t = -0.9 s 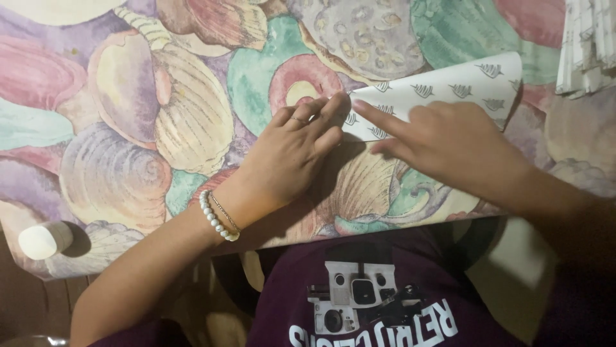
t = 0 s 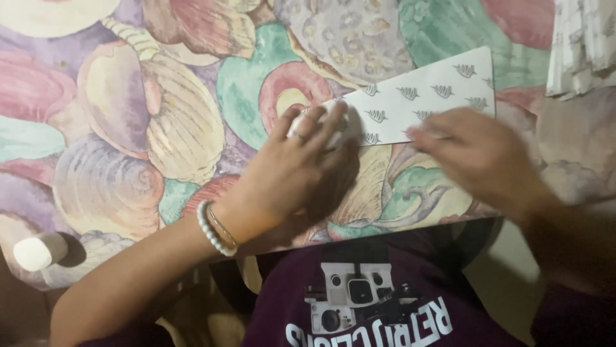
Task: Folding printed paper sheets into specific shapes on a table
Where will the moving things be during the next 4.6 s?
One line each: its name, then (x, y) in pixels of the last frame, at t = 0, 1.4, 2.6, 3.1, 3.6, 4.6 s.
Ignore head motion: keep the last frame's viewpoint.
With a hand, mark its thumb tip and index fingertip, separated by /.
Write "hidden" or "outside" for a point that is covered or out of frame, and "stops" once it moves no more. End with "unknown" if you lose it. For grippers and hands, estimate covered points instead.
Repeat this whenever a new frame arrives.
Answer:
left hand: (345, 186)/(363, 137) (350, 163)/(356, 145) (356, 189)/(365, 156) (352, 182)/(358, 150) (327, 197)/(346, 154) (322, 145)/(343, 129)
right hand: (429, 139)/(427, 139) (395, 129)/(388, 81) (452, 139)/(426, 138) (392, 115)/(387, 82) (454, 86)/(453, 64) (417, 139)/(411, 92)

